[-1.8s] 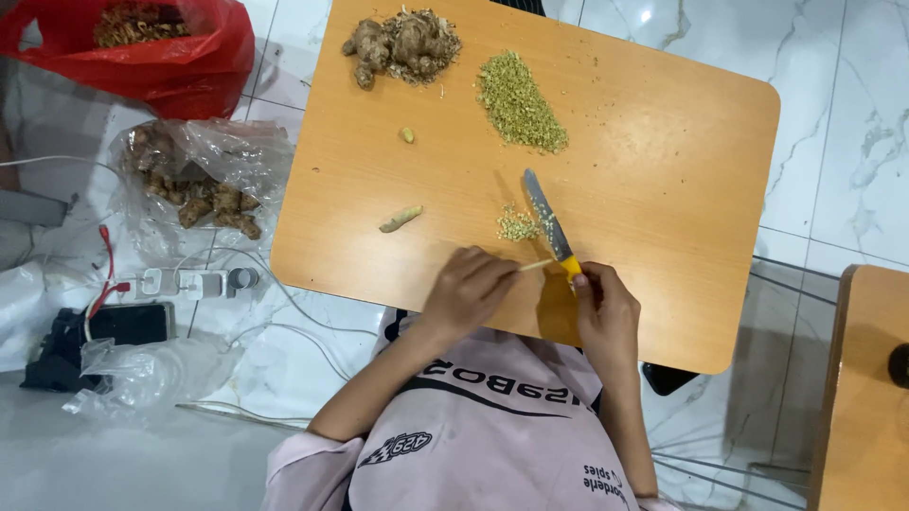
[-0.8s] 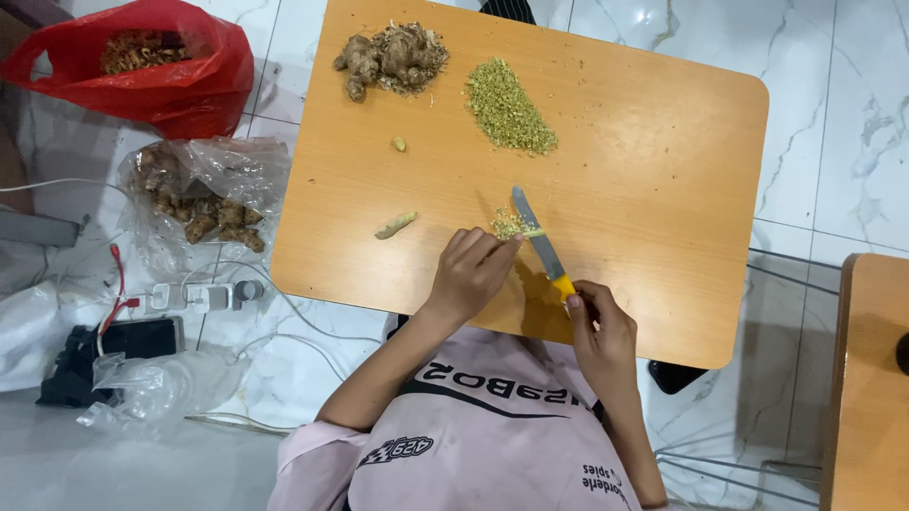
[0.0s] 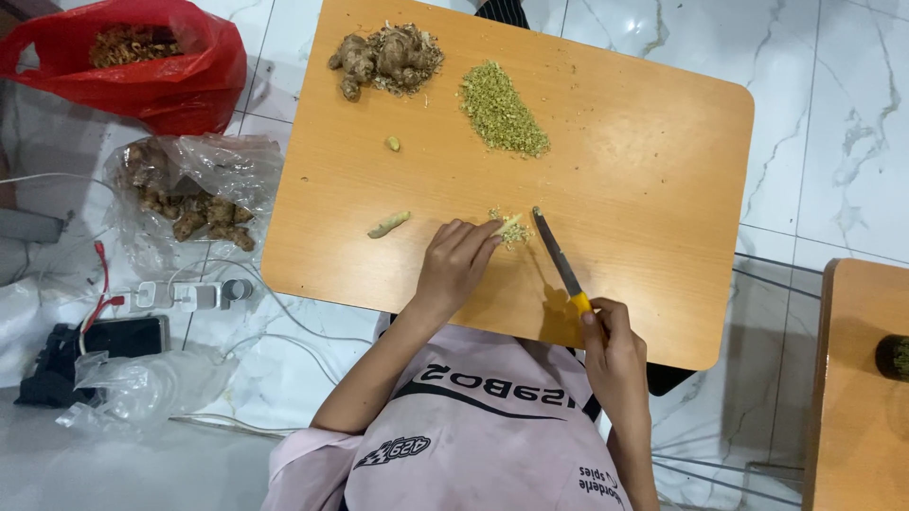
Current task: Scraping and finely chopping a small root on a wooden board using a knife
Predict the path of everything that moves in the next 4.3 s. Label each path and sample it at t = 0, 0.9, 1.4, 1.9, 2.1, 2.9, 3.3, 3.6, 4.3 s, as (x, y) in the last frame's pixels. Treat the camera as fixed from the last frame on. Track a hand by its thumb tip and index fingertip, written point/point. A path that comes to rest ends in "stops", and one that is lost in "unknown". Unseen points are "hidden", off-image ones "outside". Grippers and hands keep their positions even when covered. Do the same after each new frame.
yellow-handled knife: (570, 278) (571, 279) (536, 265) (558, 287) (593, 295) (555, 207) (527, 206) (514, 165) (530, 291)
thin peeled ginger slice: (507, 223) (519, 242) (530, 262) (509, 208) (498, 208) (481, 268) (475, 266) (470, 258) (444, 235)
left hand: (496, 237)/(497, 223) (509, 253)/(512, 245) (523, 267)/(522, 269) (498, 223)/(504, 223) (487, 225)/(490, 218) (467, 266)/(470, 262) (464, 268)/(469, 263) (458, 264)/(464, 264) (427, 254)/(445, 243)
right hand: (586, 315)/(591, 305) (582, 312)/(594, 304) (548, 298)/(567, 291) (570, 323)/(590, 313) (601, 335)/(622, 322) (593, 220)/(584, 204) (562, 214)/(550, 203) (547, 182)/(537, 168) (560, 316)/(557, 299)

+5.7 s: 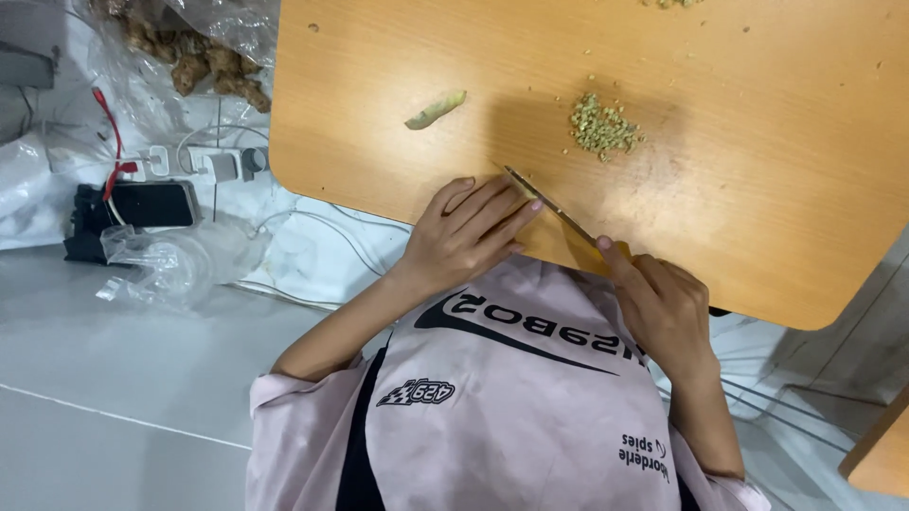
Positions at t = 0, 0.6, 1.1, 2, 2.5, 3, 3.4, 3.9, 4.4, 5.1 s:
yellow-handled knife: (579, 231) (623, 214) (601, 225) (586, 237) (587, 241) (588, 244) (586, 243) (574, 230) (564, 230) (558, 229)
thin peeled ginger slice: (521, 187) (520, 208) (519, 224) (543, 211) (539, 206) (542, 209) (540, 209) (534, 200) (531, 205) (527, 207)
left hand: (528, 238)/(541, 203) (536, 194)/(544, 194) (520, 208)/(505, 214) (540, 254)/(542, 233) (540, 250)/(551, 220) (543, 246)/(547, 222) (531, 238)/(547, 218) (536, 244)/(547, 214) (511, 204)/(541, 177) (511, 220)/(538, 176)
right hand: (620, 261)/(597, 236) (662, 255)/(645, 222) (644, 266)/(623, 238) (638, 267)/(612, 252) (636, 271)/(607, 256) (644, 275)/(607, 260) (633, 275)/(606, 246) (623, 266)/(589, 242) (603, 265)/(576, 241) (597, 263)/(570, 239)

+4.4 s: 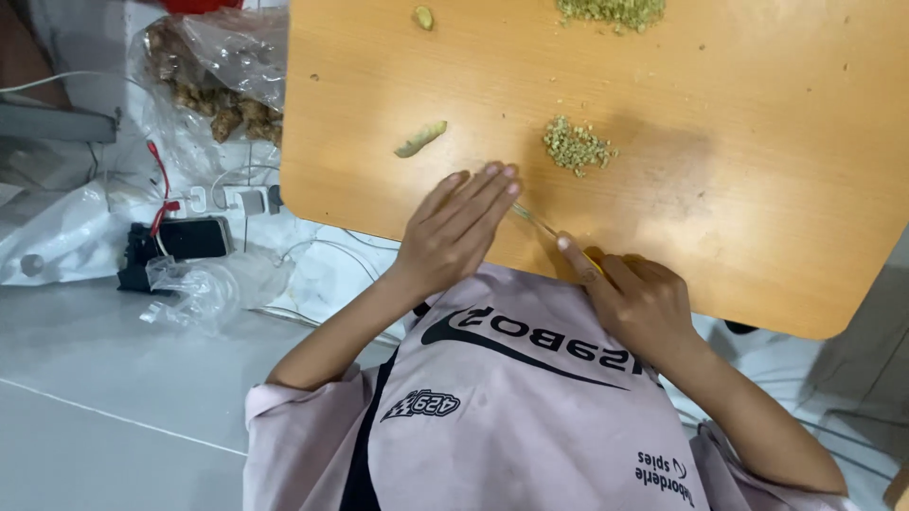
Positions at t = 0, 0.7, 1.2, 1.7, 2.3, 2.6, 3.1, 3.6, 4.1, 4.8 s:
yellow-handled knife: (551, 233) (546, 233) (559, 244) (566, 234) (615, 227) (612, 228) (607, 268) (590, 270) stops
thin peeled ginger slice: (517, 210) (512, 211) (500, 197) (515, 207) (507, 212) (508, 211) (522, 191) (493, 194) (489, 195) (483, 194)
left hand: (499, 210)/(523, 183) (498, 225)/(520, 182) (501, 232)/(507, 211) (504, 225)/(510, 212) (500, 215)/(496, 215) (501, 218)/(503, 214) (476, 222)/(513, 190) (487, 220)/(501, 210) (487, 221)/(500, 211) (487, 222)/(496, 221)
right hand: (591, 265)/(563, 242) (586, 263)/(558, 241) (598, 281)/(581, 264) (594, 272)/(580, 240) (640, 280)/(638, 245) (635, 276)/(633, 240) (641, 314)/(637, 278) (626, 312)/(614, 274) stops

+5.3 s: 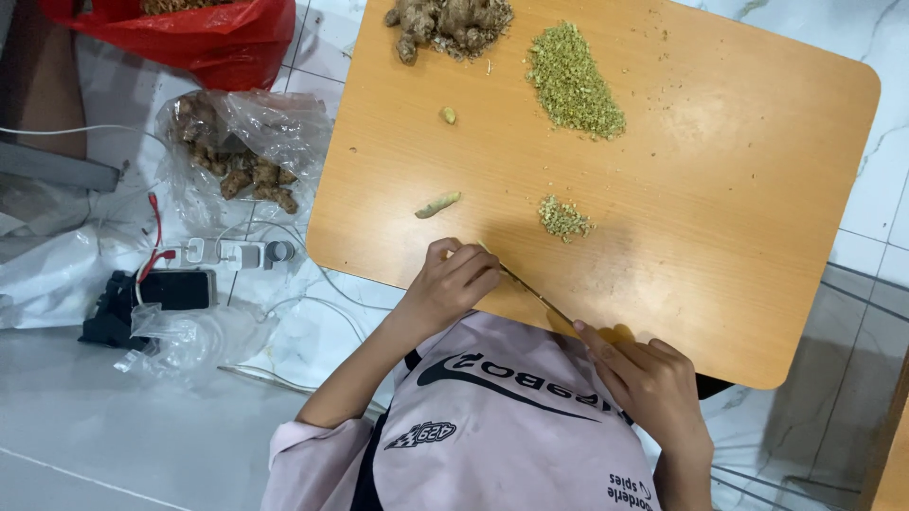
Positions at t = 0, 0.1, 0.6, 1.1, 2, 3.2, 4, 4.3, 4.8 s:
yellow-handled knife: (558, 312) (559, 312) (551, 300) (574, 301) (622, 290) (649, 336) (601, 290) (587, 282) (562, 284)
thin peeled ginger slice: (490, 254) (490, 254) (483, 253) (493, 277) (472, 256) hidden hidden (414, 223) (414, 223)
left hand: (493, 274)/(494, 278) (493, 276)/(496, 277) (495, 274)/(498, 277) (495, 266)/(494, 268) (455, 253)/(460, 252) (562, 249)/(558, 249) (442, 248)/(460, 226) (506, 240)/(503, 237) (513, 245)/(513, 242)
right hand: (599, 353)/(583, 321) (599, 350)/(582, 320) (583, 334)/(572, 316) (602, 335)/(595, 316) (629, 317)/(640, 298) (674, 374)/(679, 346) (625, 322)/(625, 299) (615, 316)/(608, 294) (589, 316)/(580, 293)

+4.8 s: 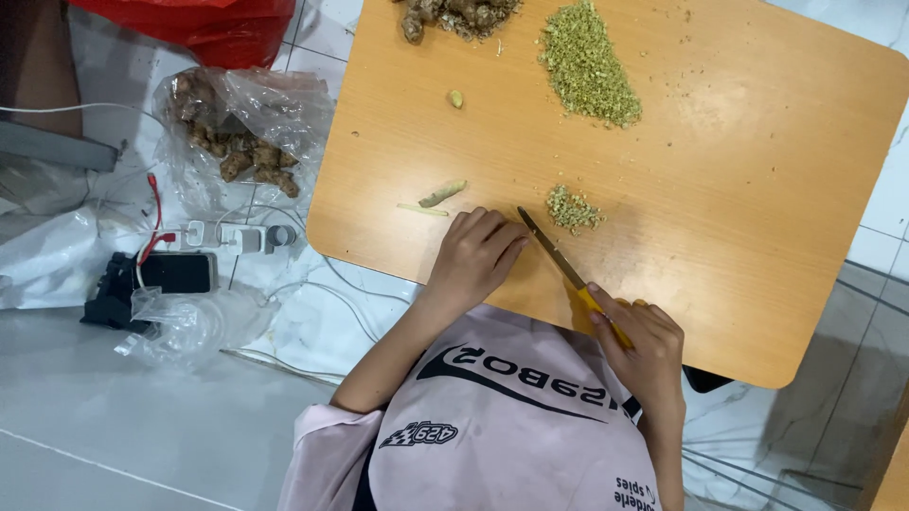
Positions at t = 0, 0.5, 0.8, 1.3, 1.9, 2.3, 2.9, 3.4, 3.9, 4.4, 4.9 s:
yellow-handled knife: (574, 277) (569, 277) (567, 279) (562, 274) (550, 257) (554, 265) (562, 278) (562, 280) (560, 278) (561, 263) (555, 268)
left hand: (525, 236)/(525, 232) (517, 239)/(523, 227) (516, 241)/(522, 232) (516, 228)/(524, 230) (522, 228)/(528, 232) (519, 231)/(522, 231) (519, 235)/(521, 222) (521, 237)/(524, 213) (525, 233)/(527, 219) (522, 235)/(519, 209) (519, 235)/(519, 232)
right hand: (599, 310)/(592, 287) (594, 311)/(588, 290) (595, 315)/(587, 291) (585, 307)/(578, 292) (569, 288)/(564, 272) (570, 295)/(565, 279) (581, 312)/(577, 291) (582, 311)/(575, 292) (579, 311)/(571, 288) (581, 296)/(573, 276) (574, 300)/(567, 281)

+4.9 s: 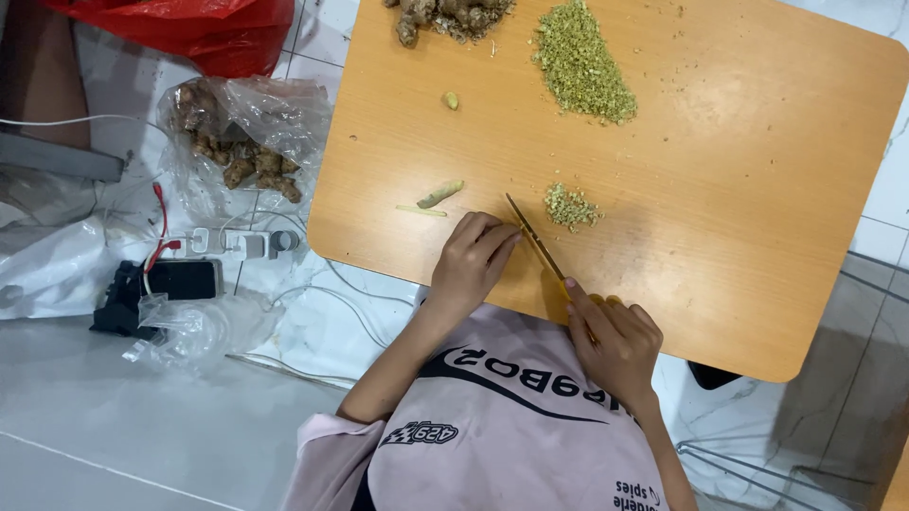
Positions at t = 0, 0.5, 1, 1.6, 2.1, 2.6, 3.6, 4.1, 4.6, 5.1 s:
yellow-handled knife: (554, 267) (553, 269) (543, 253) (539, 239) (559, 262) (553, 264) stops
left hand: (517, 235)/(518, 232) (512, 235)/(518, 233) (514, 235)/(519, 233) (517, 236)/(522, 231) (517, 233)/(513, 209) (519, 232)/(519, 197) (514, 232)/(521, 213) (511, 229)/(525, 210) (510, 232)/(528, 215) (510, 228)/(526, 207)
right hand: (574, 299)/(566, 279) (573, 299)/(566, 281) (562, 282)/(554, 262) (555, 270)/(551, 250) (576, 296)/(573, 275) (570, 297)/(567, 276) stops

